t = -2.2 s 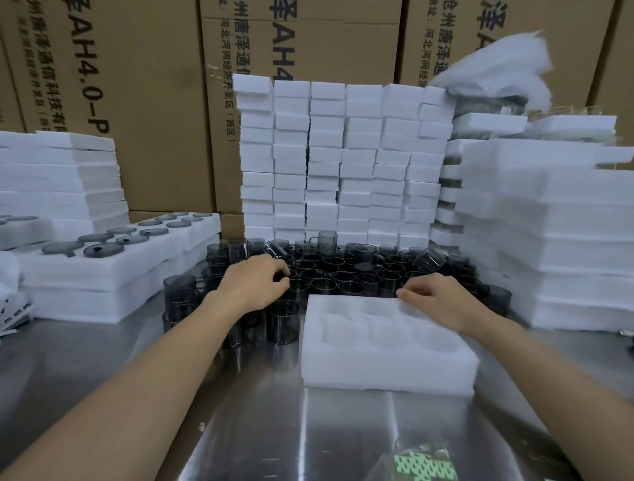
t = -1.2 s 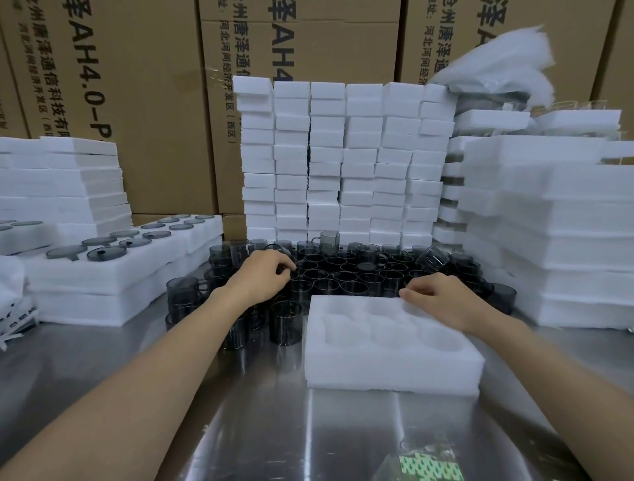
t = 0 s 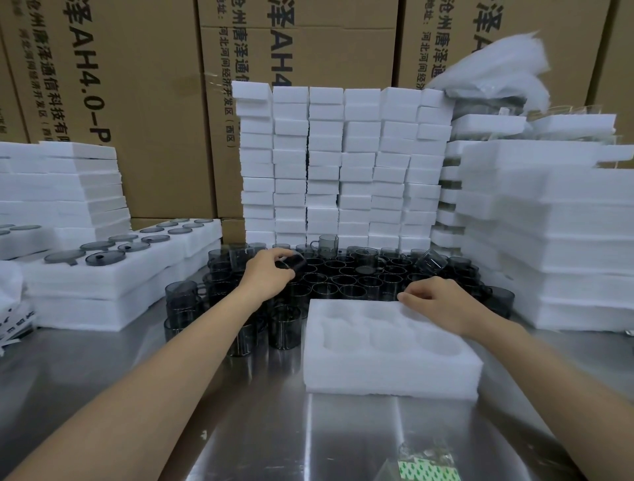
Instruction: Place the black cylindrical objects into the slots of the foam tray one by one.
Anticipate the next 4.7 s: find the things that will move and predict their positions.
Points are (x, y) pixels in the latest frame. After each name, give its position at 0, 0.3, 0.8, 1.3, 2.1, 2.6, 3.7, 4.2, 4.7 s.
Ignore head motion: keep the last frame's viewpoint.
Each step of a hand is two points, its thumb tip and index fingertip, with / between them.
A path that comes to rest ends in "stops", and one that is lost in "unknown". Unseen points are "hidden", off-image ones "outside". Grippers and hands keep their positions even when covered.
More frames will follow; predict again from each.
smoky black glass cup: (290, 262) (294, 264) (293, 261) (358, 247) (363, 231) (373, 237) (363, 242) (377, 238) (364, 251)
left hand: (292, 270)/(294, 249) (303, 270)/(300, 255) (300, 265)/(305, 256) (364, 258)/(371, 229) (373, 244)/(361, 204) (380, 260)/(367, 206) (360, 237)/(364, 215) (376, 260)/(376, 228) (370, 266)/(358, 230)
right hand: (399, 294)/(413, 313) (400, 294)/(410, 313) (399, 294)/(412, 312) (354, 308)/(361, 263) (375, 264)/(385, 223) (390, 256)/(391, 223) (385, 256)/(383, 259) (376, 264)/(384, 229) (381, 272)/(382, 229)

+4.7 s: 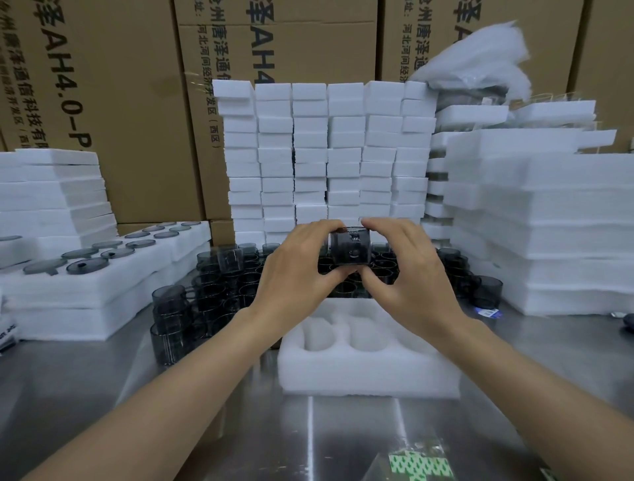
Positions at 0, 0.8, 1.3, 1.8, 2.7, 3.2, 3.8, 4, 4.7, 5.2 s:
smoky black glass cup: (350, 246) (354, 245) (355, 246) (358, 243) (393, 291) (399, 303) (395, 307) stops
smoky black glass cup: (230, 260) (230, 260) (230, 260) (230, 260) (230, 260) (230, 260) (230, 260) (230, 260) (230, 262) (271, 230)
left hand: (357, 262)/(343, 226) (353, 266)/(352, 219) (361, 262)/(347, 221) (359, 265)/(349, 229) (357, 306)/(362, 290) (356, 306)/(360, 293) (355, 305)/(361, 303) (355, 306)/(361, 295) (232, 267)/(235, 232) (273, 243)/(274, 235)
right hand: (368, 267)/(367, 223) (357, 267)/(366, 227) (363, 264)/(367, 227) (359, 255)/(360, 226) (378, 278)/(397, 296) (383, 303)/(415, 308) (358, 286)/(347, 272) (389, 238)/(377, 217) (353, 307)/(347, 292) (353, 302)/(347, 262)

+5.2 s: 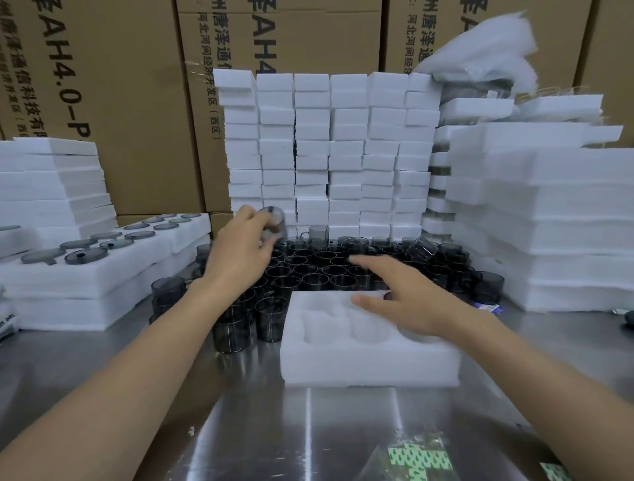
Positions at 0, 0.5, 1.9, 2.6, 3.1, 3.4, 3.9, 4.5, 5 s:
smoky black glass cup: (271, 222) (365, 252) (366, 227) (359, 251) (362, 242) (363, 236) (358, 250) (372, 258) (362, 250)
left hand: (274, 236)/(275, 228) (365, 273)/(366, 228) (367, 240)/(349, 214) (345, 233)/(336, 253) (353, 262)/(357, 216) (355, 255)/(350, 211) (359, 270)/(353, 225) (370, 289)/(375, 231) (354, 242)/(363, 261)
right hand: (353, 296)/(348, 256) (356, 277)/(361, 219) (368, 251)/(377, 201) (370, 240)/(363, 274) (360, 262)/(371, 224) (362, 262)/(372, 220) (358, 269)/(367, 216) (351, 275)/(360, 222) (350, 272)/(359, 226)

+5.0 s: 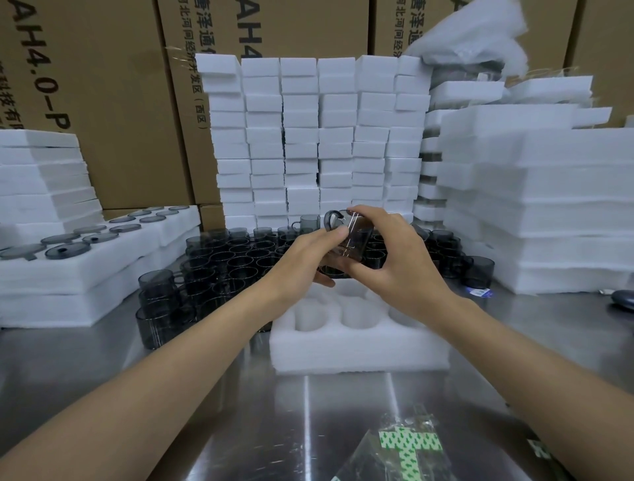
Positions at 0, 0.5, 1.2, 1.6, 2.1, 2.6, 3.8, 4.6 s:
smoky black glass cup: (350, 235) (357, 243) (383, 263) (392, 272) (386, 287) (406, 293) (407, 302) (410, 306)
left hand: (342, 228)/(353, 248) (337, 232)/(347, 245) (352, 287)/(355, 283) (352, 286)/(353, 289) (352, 287)/(353, 292) (352, 287)/(354, 291) (351, 288)/(352, 295) (351, 287)/(348, 298)
right hand: (339, 259)/(347, 212) (339, 258)/(348, 231) (369, 284)/(365, 249) (384, 300)/(373, 262) (378, 313)/(363, 283) (396, 313)/(385, 295) (390, 312)/(379, 301) (386, 296)/(387, 279)

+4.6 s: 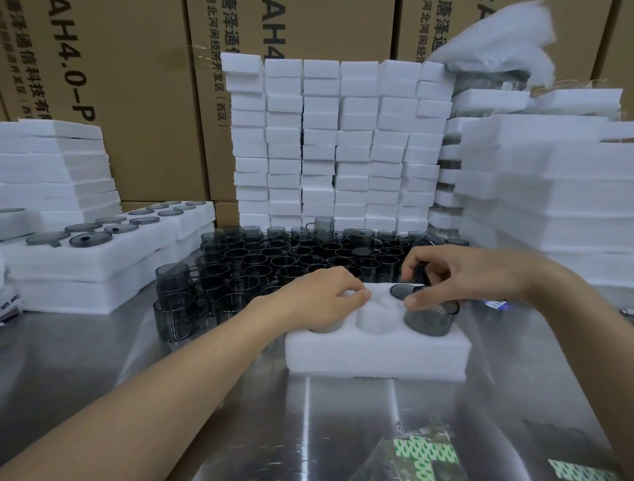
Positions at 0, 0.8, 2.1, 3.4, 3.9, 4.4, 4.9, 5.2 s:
smoky black glass cup: (430, 313) (429, 313) (376, 223) (428, 308) (420, 319) stops
smoky black glass cup: (503, 279) (503, 279) (503, 279) (503, 279) (503, 279) (503, 279) (496, 275) (414, 221)
left hand: (367, 291)/(362, 302) (368, 291)/(350, 304) (365, 197)/(377, 224) (343, 240)/(352, 250) (346, 263)/(360, 265) (348, 281)/(362, 268) (351, 281)/(363, 281) (368, 280)/(369, 229)
right hand: (405, 302)/(405, 285) (397, 288)/(445, 296) (421, 217)/(418, 238) (424, 309)/(403, 289) (362, 257)/(344, 241) (403, 247)/(403, 252) (491, 281)/(479, 263) (413, 241)/(403, 221)

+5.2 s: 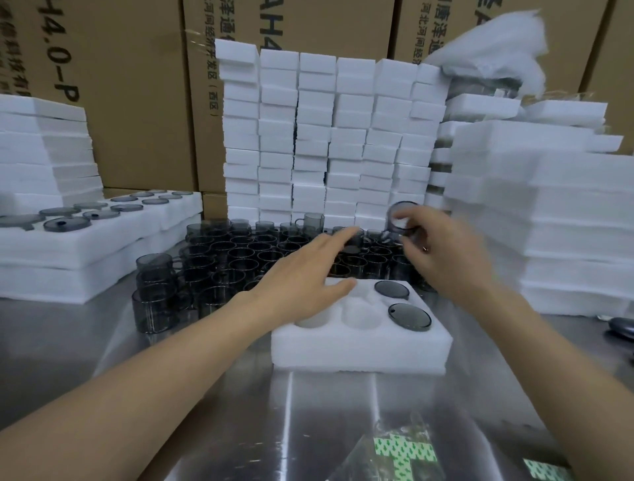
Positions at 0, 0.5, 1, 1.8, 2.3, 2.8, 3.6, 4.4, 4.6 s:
smoky black glass cup: (404, 219) (357, 245) (369, 229) (384, 213) (366, 235) (361, 225) (370, 246) (357, 239) (357, 237)
left hand: (356, 278)/(359, 227) (357, 264)/(355, 220) (347, 244)/(352, 196) (364, 230)/(363, 186) (361, 224)/(337, 232) (348, 214)/(334, 227) (367, 263)/(359, 229) (359, 242)/(350, 230) (359, 234)/(354, 239)
right hand: (402, 241)/(393, 220) (351, 263)/(354, 225) (364, 248)/(379, 199) (370, 232)/(403, 187) (387, 212)/(363, 220) (354, 236)/(348, 234) (353, 243)/(358, 234) (378, 226)/(373, 211) (376, 223)/(362, 236)

